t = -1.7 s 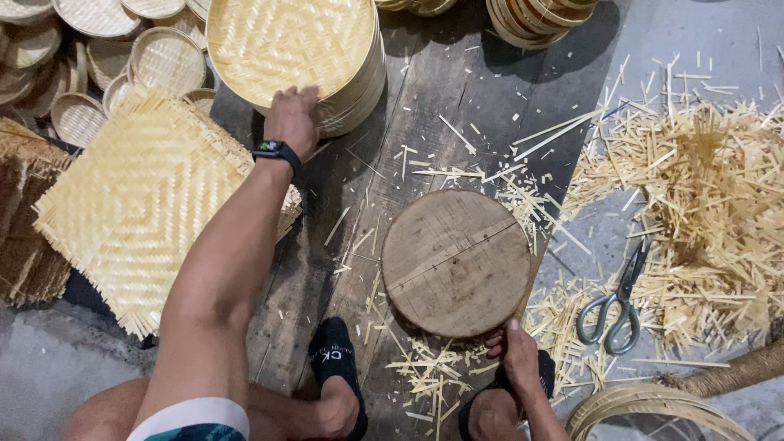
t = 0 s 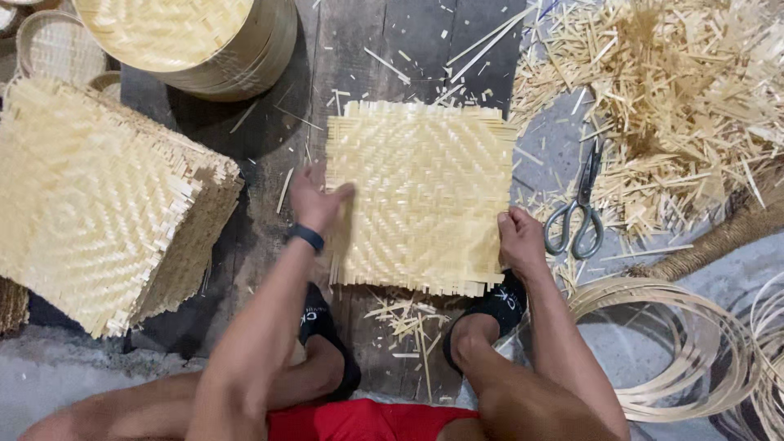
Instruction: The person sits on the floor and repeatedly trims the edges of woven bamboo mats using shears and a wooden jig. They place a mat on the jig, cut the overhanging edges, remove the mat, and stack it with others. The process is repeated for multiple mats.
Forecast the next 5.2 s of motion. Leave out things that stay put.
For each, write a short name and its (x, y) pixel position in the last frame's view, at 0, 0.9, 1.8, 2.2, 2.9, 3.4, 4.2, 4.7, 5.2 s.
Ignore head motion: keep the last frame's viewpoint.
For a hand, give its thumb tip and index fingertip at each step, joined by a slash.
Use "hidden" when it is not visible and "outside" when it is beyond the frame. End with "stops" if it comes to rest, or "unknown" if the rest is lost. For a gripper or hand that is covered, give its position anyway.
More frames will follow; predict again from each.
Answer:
woven bamboo mat: (419, 198) (453, 188) (410, 179) (412, 182) (415, 193) stops
thin bamboo hoop: hidden hidden hidden (650, 354) (608, 280) outside (435, 173) (441, 210) (419, 178)
left hand: (351, 187)/(319, 171) (392, 239)/(393, 229) (409, 257)/(400, 187) (410, 258)/(402, 194) (523, 275)/(531, 234) (415, 207)/(405, 299) (277, 163)/(306, 177) (306, 139)/(314, 172) (292, 161)/(317, 174)
right hand: (500, 217)/(494, 220) (416, 242)/(423, 200) (588, 257)/(614, 248) (592, 299)/(598, 308) (664, 383)/(747, 358) (431, 325)/(458, 324) (623, 188)/(562, 177) (602, 191)/(562, 195) (554, 203)/(549, 168)

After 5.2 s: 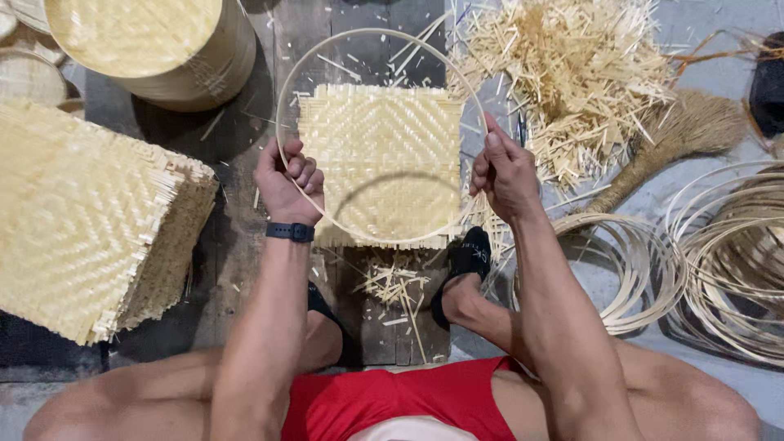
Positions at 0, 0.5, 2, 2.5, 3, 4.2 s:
thin bamboo hoop: (382, 136) (382, 170) (381, 170) (392, 171) (383, 169) (383, 175)
left hand: (270, 136)/(293, 144) (312, 176)/(306, 171) (315, 183)/(308, 178) (373, 102)/(371, 102) (376, 97)/(373, 112) (312, 135)/(318, 164)
right hand: (492, 137)/(484, 118) (452, 163)/(455, 145) (448, 165)/(452, 162) (378, 231)/(360, 187) (396, 104)/(396, 100) (321, 115)/(354, 124)

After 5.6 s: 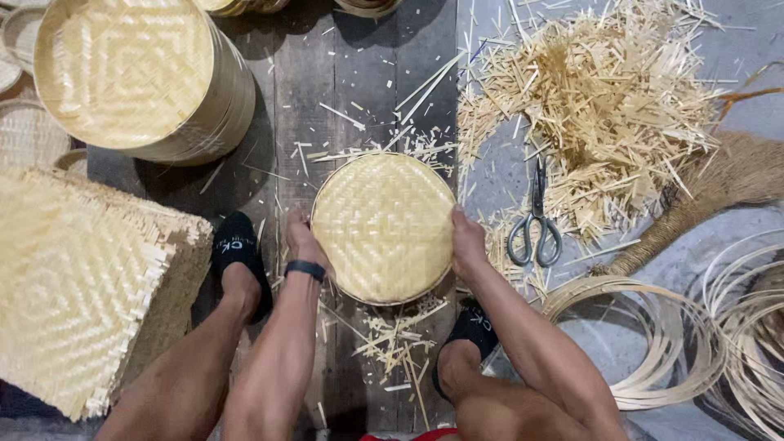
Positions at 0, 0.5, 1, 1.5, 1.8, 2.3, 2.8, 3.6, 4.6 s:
round wooden jig: (383, 233) (411, 243) (411, 245) (412, 254) (406, 248) (403, 246) (402, 244) (397, 247) (397, 253)
woven bamboo mat: (383, 228) (410, 243) (410, 248) (411, 256) (403, 249) (400, 246) (400, 244) (397, 248) (395, 253)
thin bamboo hoop: (383, 229) (411, 243) (410, 246) (412, 255) (406, 249) (403, 247) (402, 244) (397, 248) (397, 253)
metal shears: (537, 217) (537, 217) (537, 217) (535, 216) (530, 230) (475, 256) (483, 240) (464, 211) (462, 216)
left hand: (311, 207)/(311, 212) (332, 221)/(313, 214) (384, 264)/(368, 219) (442, 261)/(408, 217) (436, 286)/(433, 231) (432, 283)/(433, 229) (419, 288)/(433, 241) (394, 282)/(432, 257) (421, 302)/(418, 253)
right hand: (460, 204)/(442, 211) (490, 227)/(470, 233) (430, 246)/(449, 204) (521, 240)/(548, 230) (514, 261)/(526, 252) (463, 269)/(470, 285) (484, 258)/(506, 249) (473, 227)/(500, 216) (472, 232)/(493, 222)

